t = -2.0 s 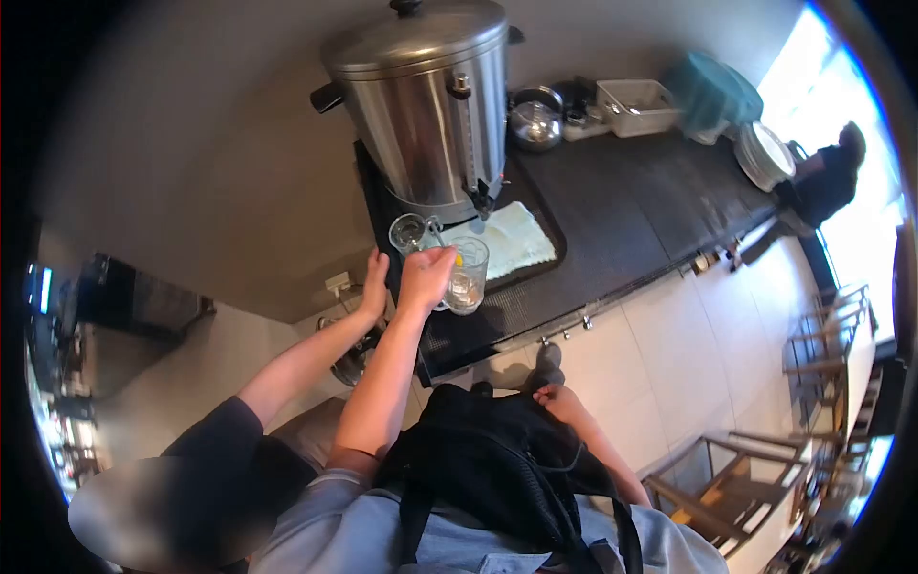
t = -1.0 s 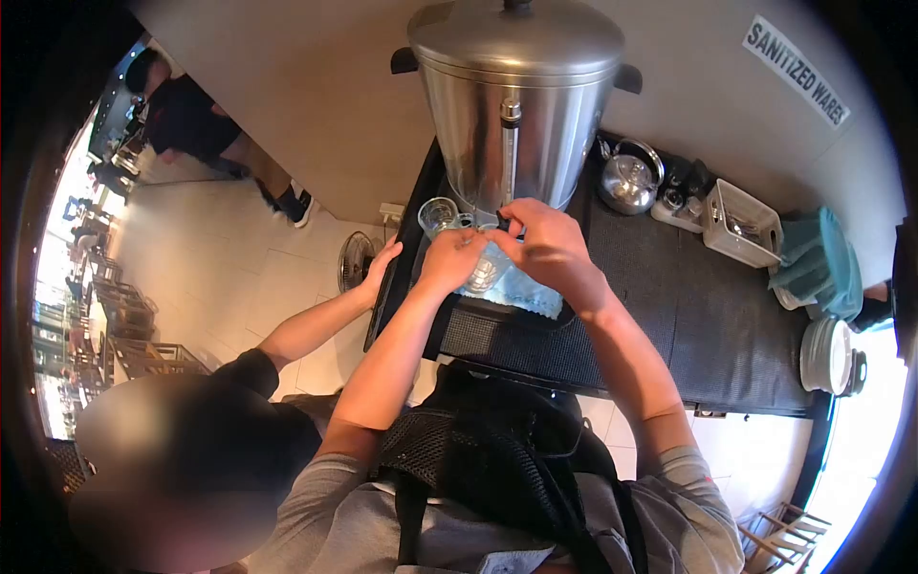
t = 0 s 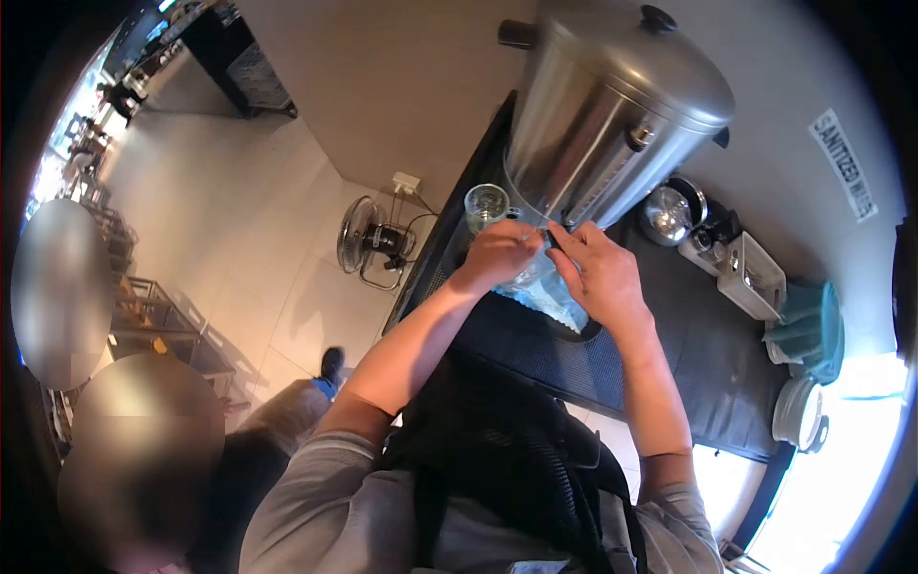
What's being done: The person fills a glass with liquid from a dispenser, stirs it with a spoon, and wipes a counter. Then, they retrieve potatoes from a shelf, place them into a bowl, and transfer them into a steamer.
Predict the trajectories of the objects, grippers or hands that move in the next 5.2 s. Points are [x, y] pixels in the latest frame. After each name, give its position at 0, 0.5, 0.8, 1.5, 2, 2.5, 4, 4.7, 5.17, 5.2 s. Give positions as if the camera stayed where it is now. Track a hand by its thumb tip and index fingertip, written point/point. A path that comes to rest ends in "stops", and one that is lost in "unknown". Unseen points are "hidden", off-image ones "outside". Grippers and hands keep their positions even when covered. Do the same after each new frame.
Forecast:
right hand: [556, 256]/[555, 227] [549, 254]/[549, 231] [568, 252]/[554, 228] [576, 257]/[558, 232] [578, 259]/[559, 234] [578, 257]/[558, 229] [572, 256]/[554, 235] stops

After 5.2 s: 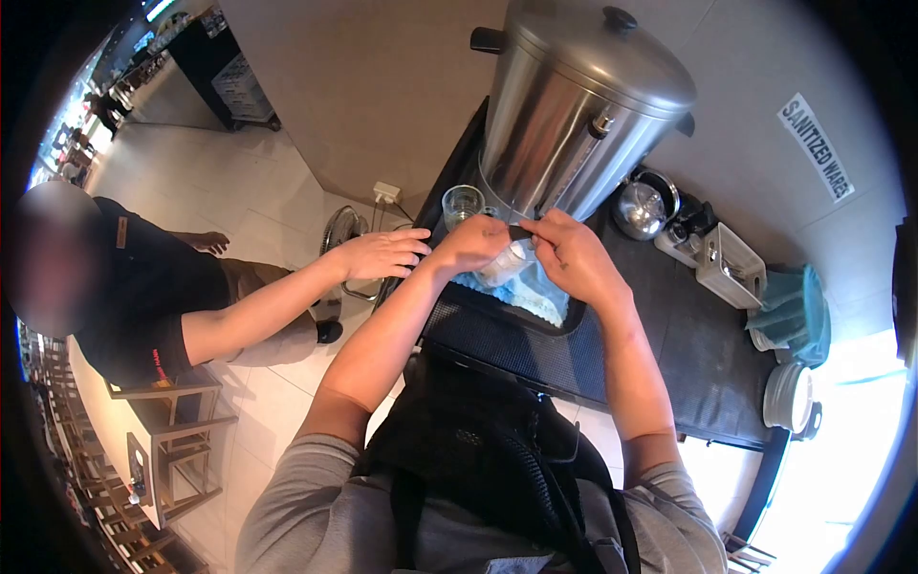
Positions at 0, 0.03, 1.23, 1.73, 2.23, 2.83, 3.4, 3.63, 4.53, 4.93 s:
clear glass mug: [505, 261] [505, 261] [504, 262] [501, 264] [505, 258] [499, 268] [500, 266] [498, 263] [436, 321] [399, 335]
metal spoon: hidden hidden hidden hidden hidden [502, 230] [489, 233] [474, 235] [413, 286] [376, 335]
black dispenser tap lever: [519, 231] [519, 231] [520, 230] [521, 230] [550, 223] stops
left hand: [508, 235]/[502, 248] [508, 235]/[502, 248] [518, 230]/[504, 248] [518, 231]/[504, 248] [515, 233]/[500, 249] [503, 246]/[497, 260] [493, 250]/[480, 266] [494, 249]/[482, 271] [420, 313]/[430, 291] [383, 331]/[395, 308]
right hand: [543, 241]/[529, 223] [543, 241]/[529, 222] [530, 244]/[523, 224] [523, 247]/[520, 223] [546, 231]/[549, 221] [549, 227]/[548, 223] [548, 228]/[547, 224] [549, 232]/[550, 224] [433, 292]/[440, 285] [388, 321]/[385, 315]

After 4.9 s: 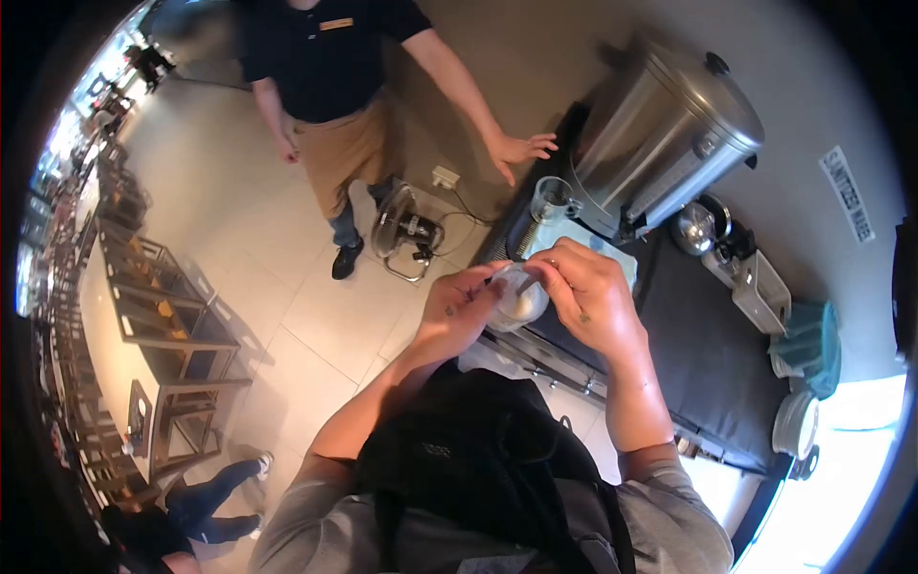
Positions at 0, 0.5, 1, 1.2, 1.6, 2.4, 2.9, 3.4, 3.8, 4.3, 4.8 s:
clear glass mug: [515, 297] [464, 346] [345, 369] [315, 362] [263, 339] [229, 212] [226, 186] [196, 183] [189, 172] [182, 130] [180, 109]
metal spoon: [525, 284] [443, 352] hidden hidden hidden hidden hidden hidden hidden [173, 113] [171, 92]
left hand: [503, 290]/[512, 271] [445, 348]/[445, 323] [328, 363]/[332, 342] [298, 358]/[304, 339] [247, 334]/[255, 319] [221, 204]/[232, 199] [217, 178]/[228, 173] [191, 182]/[199, 172] [183, 174]/[191, 166] [177, 129]/[181, 126] [177, 108]/[182, 106]
right hand: [541, 272]/[537, 267] [452, 325]/[456, 321] [317, 357]/[330, 351] [275, 338]/[293, 336] [224, 316]/[236, 308] [215, 184]/[221, 184] [211, 157]/[219, 154] [173, 159]/[179, 159] [171, 150]/[175, 150] [174, 108]/[177, 108] [168, 94]/[171, 95]

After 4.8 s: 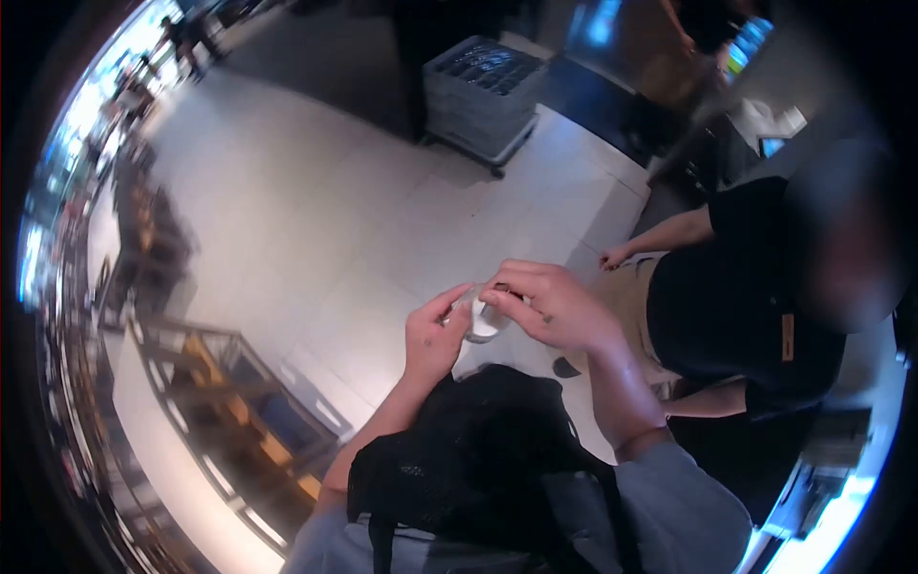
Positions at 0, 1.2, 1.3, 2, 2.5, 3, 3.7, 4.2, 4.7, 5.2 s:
clear glass mug: [482, 314] [548, 137] [560, 130] [588, 95] [628, 96] [651, 99] [671, 81] [669, 79] [676, 75] [683, 79]
metal spoon: [499, 290] hidden hidden [606, 90] [645, 94] [665, 96] [685, 82] [685, 84] [696, 64] [705, 54]
left hand: [465, 304]/[465, 288] [541, 118]/[546, 123] [550, 107]/[554, 114] [592, 81]/[598, 90] [632, 85]/[638, 94] [653, 88]/[655, 95] [676, 73]/[677, 81] [678, 72]/[665, 72] [689, 72]/[673, 71] [693, 77]/[677, 73]
right hand: [493, 299]/[491, 296] outside outside outside outside [689, 102]/[692, 110] [656, 76]/[681, 89] [656, 73]/[682, 85] [688, 61]/[700, 66] [705, 55]/[705, 54]

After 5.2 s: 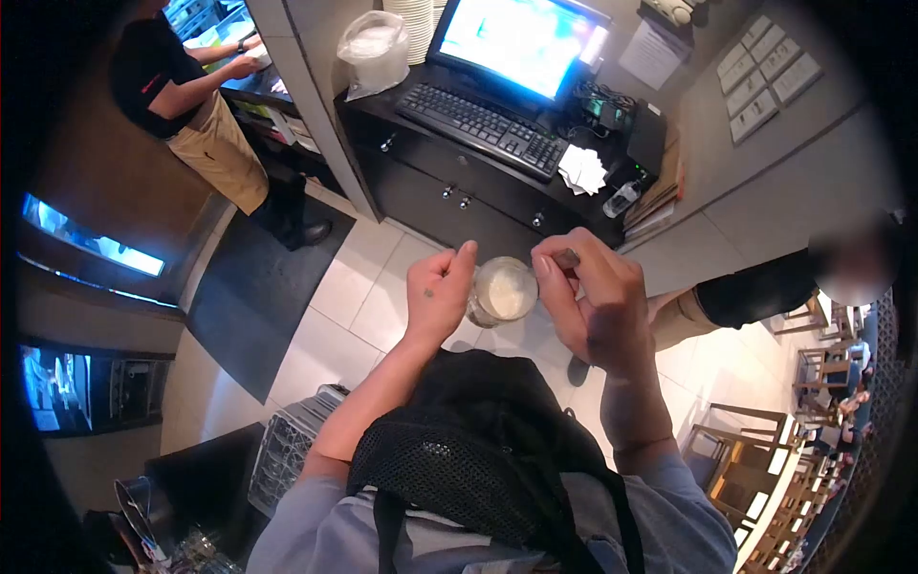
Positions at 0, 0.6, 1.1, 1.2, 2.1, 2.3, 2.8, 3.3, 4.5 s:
clear glass mug: [502, 291] [510, 286] [494, 301] [493, 303] [445, 326] [443, 326] [452, 326] [447, 328] [399, 312]
metal spoon: [559, 263] [519, 278] [546, 287] [541, 278] [455, 308] [467, 289] [483, 305] [467, 315] [419, 284]
left hand: [471, 246]/[452, 287] [484, 241]/[466, 280] [476, 245]/[461, 281] [475, 247]/[459, 284] [417, 275]/[411, 314] [417, 276]/[402, 313] [434, 269]/[416, 306] [431, 269]/[416, 303] [383, 257]/[375, 288]
right hand: [548, 258]/[546, 254] [545, 275]/[548, 267] [539, 303]/[545, 291] [537, 301]/[545, 291] [451, 316]/[461, 304] [458, 307]/[469, 298] [475, 319]/[484, 311] [460, 330]/[468, 322] [408, 297]/[429, 299]

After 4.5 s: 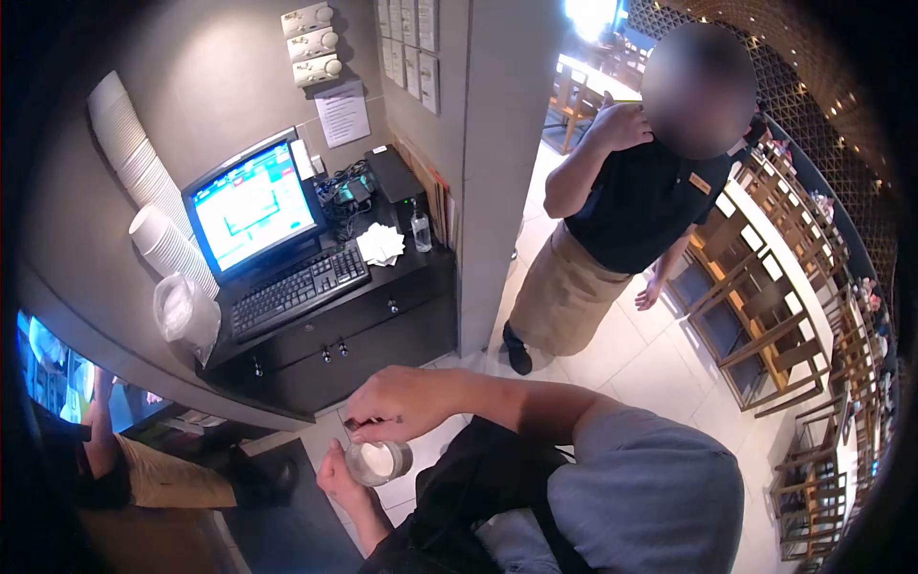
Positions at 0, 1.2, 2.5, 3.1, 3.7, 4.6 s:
clear glass mug: [379, 458] [250, 465] [188, 516] [173, 534] outside hidden
metal spoon: [359, 430] [231, 448] [180, 519] [170, 538] outside hidden
left hand: [331, 440]/[349, 461] [217, 466]/[236, 480] [188, 532]/[202, 542] [177, 549]/[190, 550] outside unknown
right hand: [362, 444]/[374, 432] [243, 461]/[208, 437] [196, 519]/[174, 513] [177, 530]/[166, 538] unknown

